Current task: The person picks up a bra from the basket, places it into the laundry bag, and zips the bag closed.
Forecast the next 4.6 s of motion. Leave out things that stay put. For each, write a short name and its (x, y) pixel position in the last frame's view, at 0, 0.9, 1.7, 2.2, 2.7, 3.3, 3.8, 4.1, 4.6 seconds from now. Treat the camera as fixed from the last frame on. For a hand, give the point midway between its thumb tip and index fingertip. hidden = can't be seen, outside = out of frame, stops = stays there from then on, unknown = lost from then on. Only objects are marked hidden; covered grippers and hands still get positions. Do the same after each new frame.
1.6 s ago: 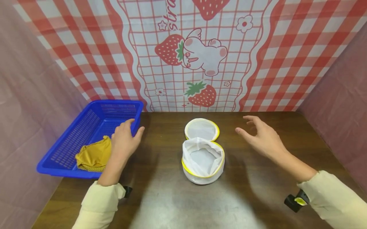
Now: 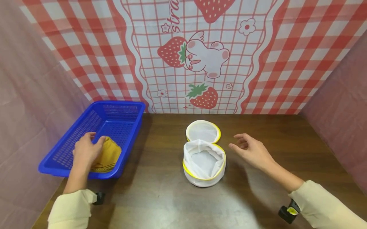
mustard yellow bra: (106, 156) (106, 156) (106, 156) (104, 152) (106, 151) (106, 151) (106, 146) (105, 141) (106, 136)
left hand: (104, 133) (95, 141) (96, 144) (97, 147) (98, 150) (98, 147) (94, 142) (91, 138) (92, 131)
right hand: (235, 141) (228, 147) (223, 149) (222, 150) stops

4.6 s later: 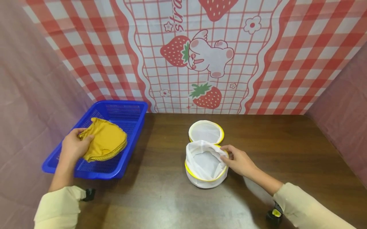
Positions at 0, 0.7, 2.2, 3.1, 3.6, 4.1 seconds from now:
mustard yellow bra: (106, 140) (112, 133) (132, 135) (144, 137) (151, 138) (156, 140)
left hand: (94, 131) (99, 123) (122, 124) (133, 125) (142, 127) (147, 128)

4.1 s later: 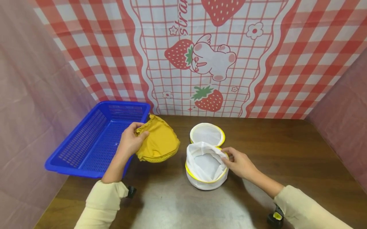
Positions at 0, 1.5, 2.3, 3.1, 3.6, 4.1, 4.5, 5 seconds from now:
mustard yellow bra: (158, 141) (182, 144) (193, 146) (202, 148) (203, 150) (204, 152) (204, 153) (206, 155)
white mesh laundry bag with yellow trim: (206, 165) (207, 166) (207, 169) (206, 172) stops
left hand: (149, 128) (174, 131) (185, 133) (194, 136) (197, 137) (200, 138) (200, 139) (204, 141)

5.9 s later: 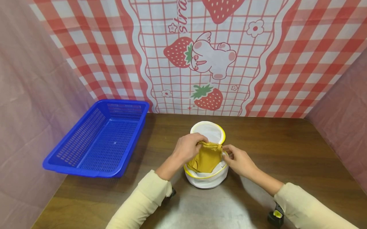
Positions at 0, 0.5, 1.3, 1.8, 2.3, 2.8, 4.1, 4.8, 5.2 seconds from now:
left hand: (208, 144) (209, 145) (210, 149) (214, 148) (210, 142) (194, 140) (196, 146) (202, 151) (205, 153)

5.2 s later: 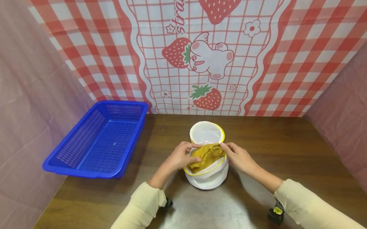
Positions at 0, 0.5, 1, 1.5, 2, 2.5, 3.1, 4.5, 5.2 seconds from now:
left hand: (204, 153) (205, 156) (210, 152) (208, 154) (208, 154) (207, 153) (191, 151) (192, 147) (209, 152)
right hand: (224, 145) (220, 149) (222, 152) (228, 151) (226, 149) (216, 153) stops

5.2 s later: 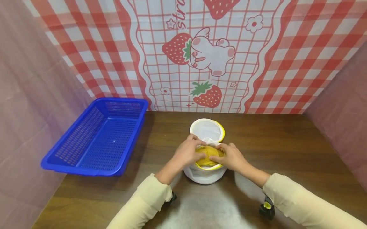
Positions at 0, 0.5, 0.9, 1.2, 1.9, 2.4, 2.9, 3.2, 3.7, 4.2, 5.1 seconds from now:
left hand: (210, 150) (214, 154) (213, 156) (213, 156) (210, 157) (210, 152) (206, 147) (208, 154) (207, 161) (208, 160) (203, 158)
right hand: (217, 153) (219, 150) (223, 148) (225, 146) (228, 141) (224, 141) (223, 140) (224, 141) (229, 139) (212, 163) (217, 155)

